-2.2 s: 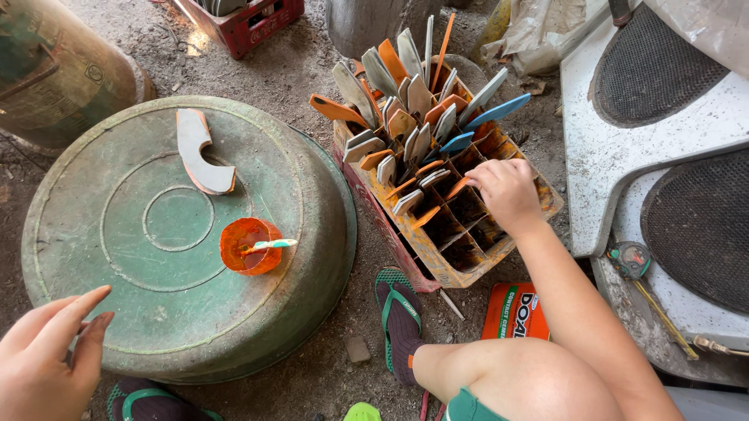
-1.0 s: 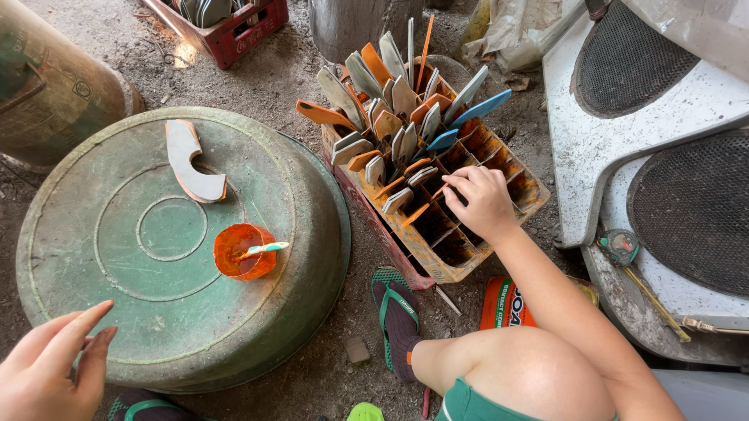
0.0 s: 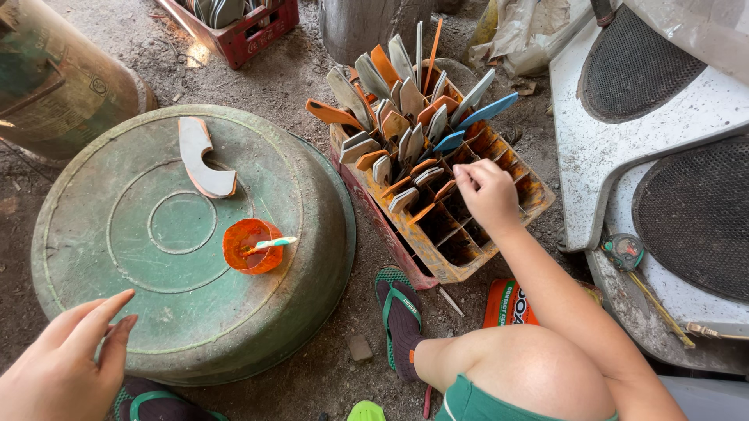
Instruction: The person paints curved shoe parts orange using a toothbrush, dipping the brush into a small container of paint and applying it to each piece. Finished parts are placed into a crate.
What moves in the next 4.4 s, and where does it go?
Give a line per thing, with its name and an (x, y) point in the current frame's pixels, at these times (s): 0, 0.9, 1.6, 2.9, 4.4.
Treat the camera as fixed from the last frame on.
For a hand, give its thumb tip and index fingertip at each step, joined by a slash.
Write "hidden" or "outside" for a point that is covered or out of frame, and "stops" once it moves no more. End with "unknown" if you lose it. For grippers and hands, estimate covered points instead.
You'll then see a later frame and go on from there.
grey curved piece: (198, 159) (198, 159) (202, 158) (180, 318) (164, 244)
left hand: (133, 322)/(128, 290) (147, 249)/(136, 237) (161, 244)/(158, 235) (115, 345)/(130, 342) (67, 239)/(155, 224)
right hand: (457, 171)/(458, 173) (196, 209)/(206, 189) (196, 178)/(209, 180) (197, 352)/(188, 318) (150, 151)/(161, 176)

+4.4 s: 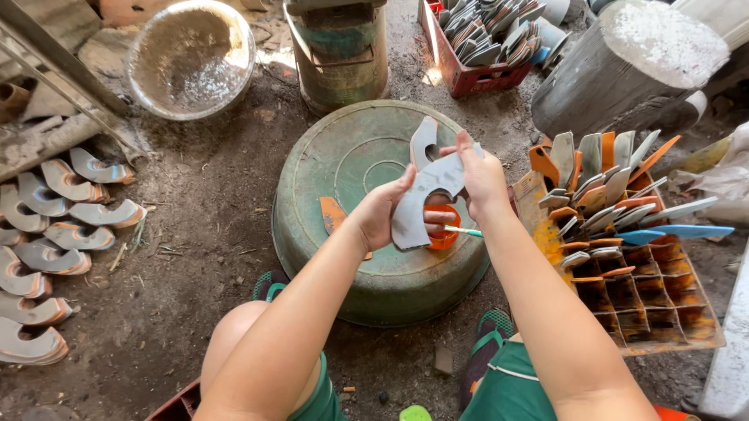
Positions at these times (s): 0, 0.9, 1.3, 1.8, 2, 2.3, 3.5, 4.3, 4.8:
green and white toothbrush: (461, 230) (461, 230) (461, 230) (461, 230) (461, 230) (461, 230) (467, 213) (482, 221) (475, 219)
grey curved piece: (421, 196) (436, 173) (440, 171) (444, 181) (442, 184) (422, 189) (410, 195) (413, 194) (422, 192)
left hand: (404, 165)/(440, 181) (424, 207)/(432, 174) (422, 208)/(436, 175) (418, 225)/(419, 186) (411, 228)/(413, 200) (399, 226)/(395, 206) (390, 229)/(382, 215) (394, 225)/(388, 212) (403, 223)/(400, 205)
right hand: (463, 136)/(445, 153) (458, 157)/(438, 142) (461, 164)/(441, 139) (486, 163)/(464, 140) (478, 167)/(454, 147) (467, 179)/(467, 176) (500, 214)/(500, 217) (513, 244)/(498, 241) (498, 244)/(491, 234)

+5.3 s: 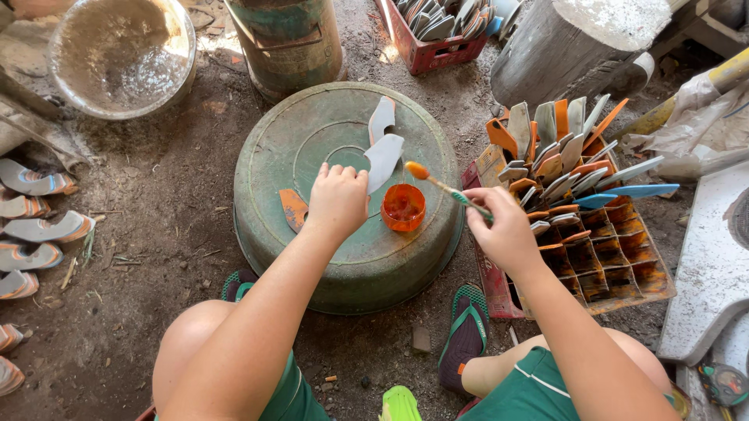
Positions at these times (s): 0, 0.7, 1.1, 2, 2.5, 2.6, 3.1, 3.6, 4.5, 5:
green and white toothbrush: (449, 191) (489, 158) (437, 201) (422, 185) (443, 161) (439, 162) (435, 163) (416, 173) (440, 163) (422, 168)
grey curved piece: (382, 163) (367, 153) (367, 158) (392, 161) (394, 165) (395, 164) (396, 163) (397, 165) (394, 160) (388, 157)
left hand: (365, 196)/(359, 182) (354, 190)/(348, 171) (353, 194)/(346, 179) (370, 201)/(372, 174) (371, 206)/(372, 181) (372, 205)/(373, 179) (371, 203)/(371, 177) (371, 201)/(374, 176) (371, 201)/(370, 177) (374, 197)/(368, 159)
right hand: (470, 214)/(467, 202) (511, 187)/(512, 169) (462, 218)/(455, 211) (455, 205)/(450, 193) (467, 188)/(463, 175) (459, 190)/(456, 178) (453, 195)/(452, 182) (440, 201)/(436, 189) (463, 189)/(455, 178) (450, 193)/(446, 180)

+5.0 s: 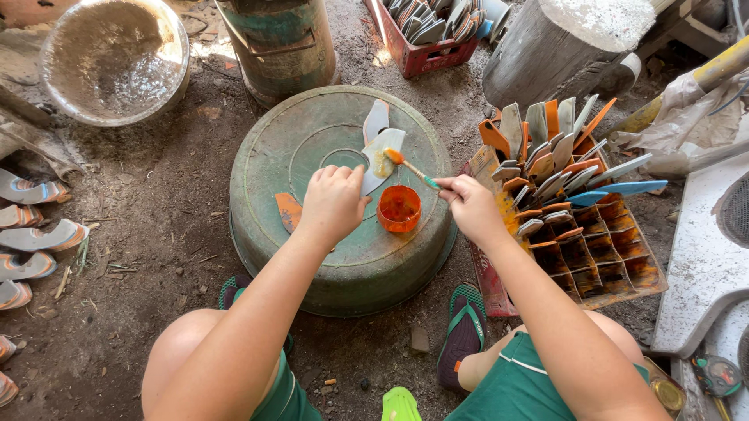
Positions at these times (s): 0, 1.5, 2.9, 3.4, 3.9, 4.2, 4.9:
green and white toothbrush: (413, 170) (417, 169) (413, 157) (408, 158) (408, 150) (412, 143) (380, 164)
grey curved piece: (380, 160) (375, 170) (360, 160) (360, 166) (357, 159) (354, 157) (346, 158)
left hand: (368, 201)/(360, 163) (358, 211)/(355, 185) (363, 185)/(352, 180) (337, 166)/(367, 173) (332, 161)/(361, 169) (331, 158)/(357, 169) (322, 158)/(349, 169)
right hand: (442, 194)/(438, 181) (447, 191)/(437, 181) (441, 187)/(431, 177) (426, 187)/(422, 176) (425, 181)/(423, 171) (425, 180)/(423, 169) (409, 191)/(405, 179)

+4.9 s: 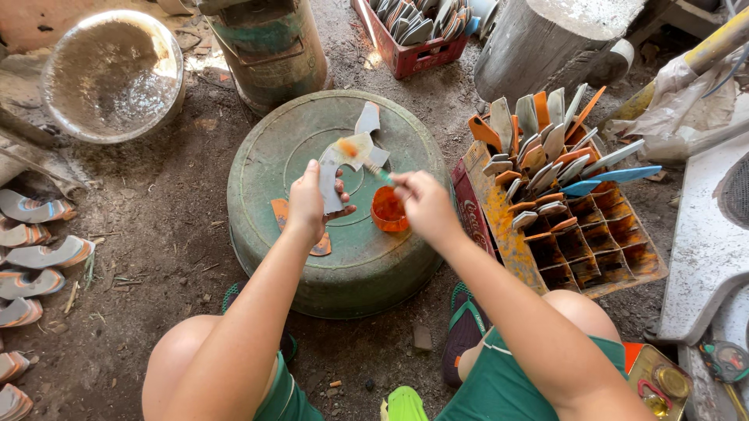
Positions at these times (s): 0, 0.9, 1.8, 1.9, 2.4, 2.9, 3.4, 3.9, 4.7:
green and white toothbrush: (370, 165) (383, 165) (362, 170) (360, 169) (376, 145) (399, 134) (411, 135) (395, 152) (403, 133)
left hand: (312, 161)/(340, 172) (297, 158)/(328, 168) (314, 154)/(338, 164) (309, 155)/(336, 167) (309, 151)/(333, 164) (307, 153)/(333, 168) (297, 154)/(324, 172) (303, 157)/(330, 172) (310, 150)/(327, 168)
right hand: (400, 190)/(395, 178) (410, 191)/(405, 181) (393, 198)/(388, 186) (396, 194)/(391, 182) (408, 180)/(403, 166) (427, 164)/(421, 150) (444, 164)/(434, 150) (421, 181)/(414, 169) (413, 170)/(414, 156)

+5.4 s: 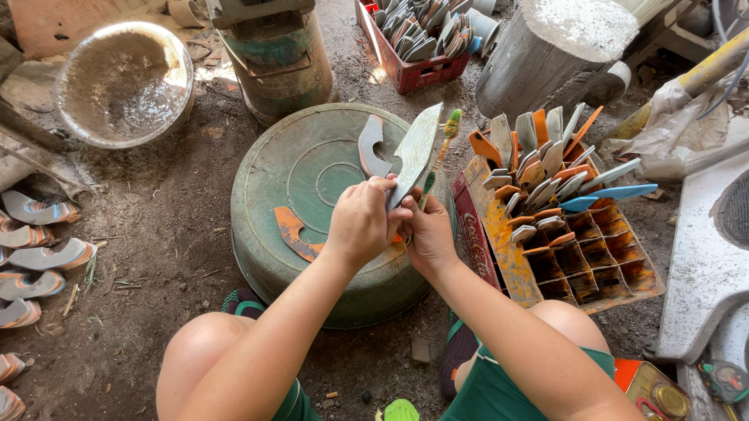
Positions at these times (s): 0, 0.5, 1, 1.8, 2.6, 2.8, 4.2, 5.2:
green and white toothbrush: (440, 156) (455, 133) (409, 158) (395, 197) (416, 164) (419, 157) (410, 174) (402, 210)
grey curved piece: (413, 154) (382, 160) (375, 168) (371, 183) (364, 172) (385, 165) (411, 220) (349, 190)
left hand: (410, 210)/(389, 185) (371, 202)/(364, 185) (354, 211)/(354, 192) (354, 223)/(350, 203) (378, 208)/(344, 171) (393, 209)/(362, 161) (372, 228)/(391, 186) (339, 226)/(318, 206)
right hand: (405, 198)/(403, 194) (455, 165)/(438, 181) (429, 184)/(422, 167) (429, 205)/(417, 191) (399, 200)/(402, 192) (393, 195)/(398, 193) (420, 217)/(412, 197) (424, 217)/(429, 216)

